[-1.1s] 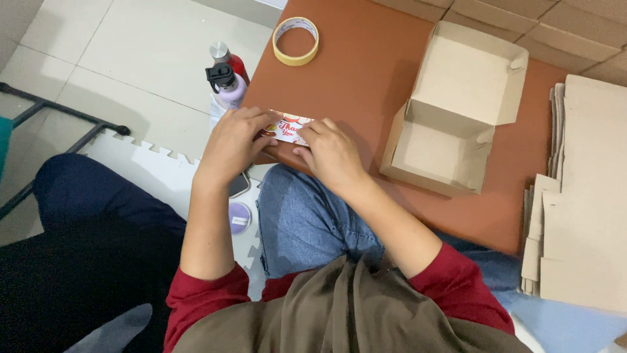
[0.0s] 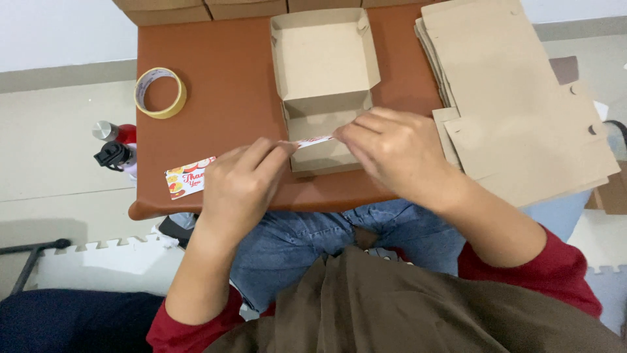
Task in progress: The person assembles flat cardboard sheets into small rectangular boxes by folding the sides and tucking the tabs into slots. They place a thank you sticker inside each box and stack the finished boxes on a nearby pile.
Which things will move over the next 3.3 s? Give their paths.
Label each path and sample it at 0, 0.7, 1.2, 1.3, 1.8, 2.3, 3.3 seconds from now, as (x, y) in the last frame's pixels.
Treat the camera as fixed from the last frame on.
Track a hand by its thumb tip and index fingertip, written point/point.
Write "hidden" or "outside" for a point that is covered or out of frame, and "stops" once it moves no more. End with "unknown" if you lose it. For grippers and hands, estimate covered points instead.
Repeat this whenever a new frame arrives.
thank you sticker: (313, 141) (330, 132) (332, 134) (332, 134) (332, 134) hidden hidden
brown cardboard box with hinged lid: (326, 93) (326, 93) (326, 93) (323, 93) (329, 97) (336, 128) (338, 127)
left hand: (278, 150)/(288, 149) (308, 139)/(313, 148) (281, 71)/(260, 59) (280, 68)/(262, 71) (274, 102)/(266, 94) (281, 140)/(292, 106) (307, 172)/(305, 156)
right hand: (347, 134)/(342, 137) (342, 131)/(350, 140) (380, 43)/(390, 40) (376, 50)/(379, 50) (391, 88)/(387, 58) (403, 135)/(381, 102) (385, 163)/(380, 149)

